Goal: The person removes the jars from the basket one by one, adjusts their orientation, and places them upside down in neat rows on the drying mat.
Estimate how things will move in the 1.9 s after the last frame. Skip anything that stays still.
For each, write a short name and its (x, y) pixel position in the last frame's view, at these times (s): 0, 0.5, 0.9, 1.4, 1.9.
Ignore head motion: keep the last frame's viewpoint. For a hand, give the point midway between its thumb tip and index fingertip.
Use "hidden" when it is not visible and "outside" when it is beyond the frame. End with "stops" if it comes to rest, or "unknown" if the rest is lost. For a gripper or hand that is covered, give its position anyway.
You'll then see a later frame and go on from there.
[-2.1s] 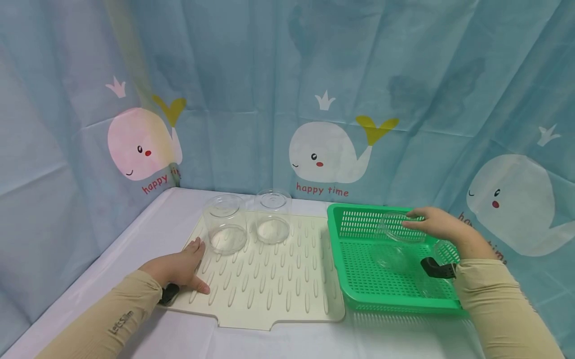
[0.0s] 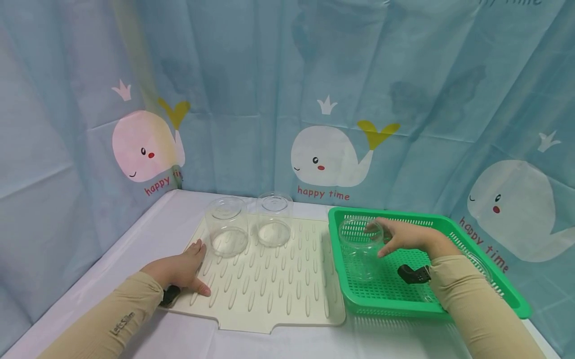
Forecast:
clear plastic jar: (362, 248) (363, 243) (365, 239) (364, 229) (348, 212)
left hand: (198, 271) (198, 271) (197, 270) (187, 253) (204, 220)
right hand: (367, 242) (365, 233) (360, 231) (362, 219) (343, 209)

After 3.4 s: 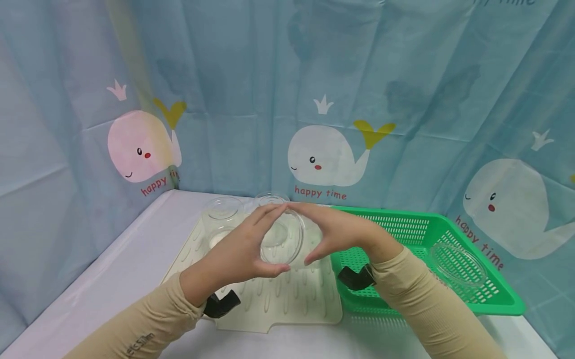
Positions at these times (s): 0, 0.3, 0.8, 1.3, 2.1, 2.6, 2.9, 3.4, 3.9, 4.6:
clear plastic jar: (284, 238) (286, 226) (291, 211) (295, 217) (295, 213) (301, 217) (302, 219) (303, 221) (303, 226) (297, 243)
left hand: (282, 236) (271, 225) (255, 210) (256, 212) (228, 208) (203, 219) (199, 231) (194, 256) (192, 269) (192, 269)
right hand: (287, 234) (302, 217) (316, 207) (314, 212) (319, 203) (322, 206) (323, 209) (320, 212) (316, 215) (301, 226)

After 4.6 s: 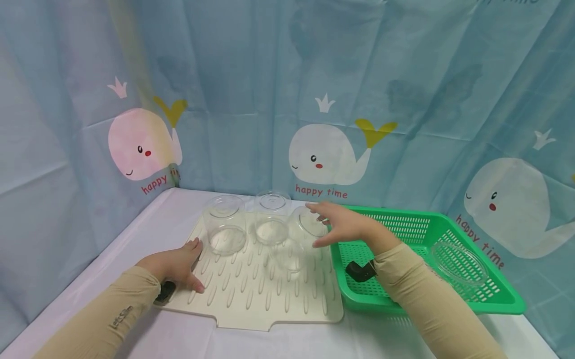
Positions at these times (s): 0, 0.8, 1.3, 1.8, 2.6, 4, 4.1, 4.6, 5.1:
clear plastic jar: (453, 268) (453, 268) (453, 268) (453, 268) (453, 268) (434, 268) (424, 264) (395, 258) (372, 258)
right hand: (302, 225) (299, 235) (302, 234) (312, 224) (379, 212) (432, 245) (428, 243) (406, 243) (382, 244)

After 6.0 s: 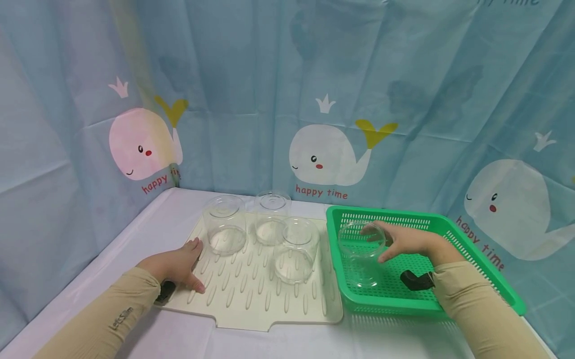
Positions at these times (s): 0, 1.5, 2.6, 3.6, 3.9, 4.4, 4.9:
clear plastic jar: (362, 255) (348, 212) (303, 243) (312, 221) (307, 211) stops
left hand: (193, 268) (223, 217) (304, 242) (279, 222) (265, 210) (265, 212) (248, 207)
right hand: (364, 245) (346, 215) (301, 242) (336, 207) (336, 209) (330, 209) (333, 203)

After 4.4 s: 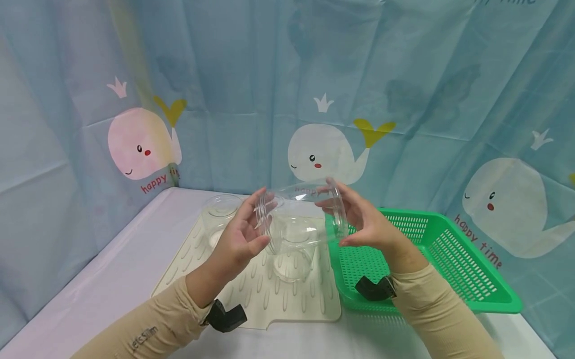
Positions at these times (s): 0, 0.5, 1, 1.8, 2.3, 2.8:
clear plastic jar: (302, 214) (301, 212) (300, 214) (295, 219) (283, 226) (249, 231)
left hand: (263, 211) (245, 206) (209, 201) (198, 242) (194, 267) (194, 268)
right hand: (327, 208) (329, 202) (327, 204) (321, 208) (301, 215) (260, 219)

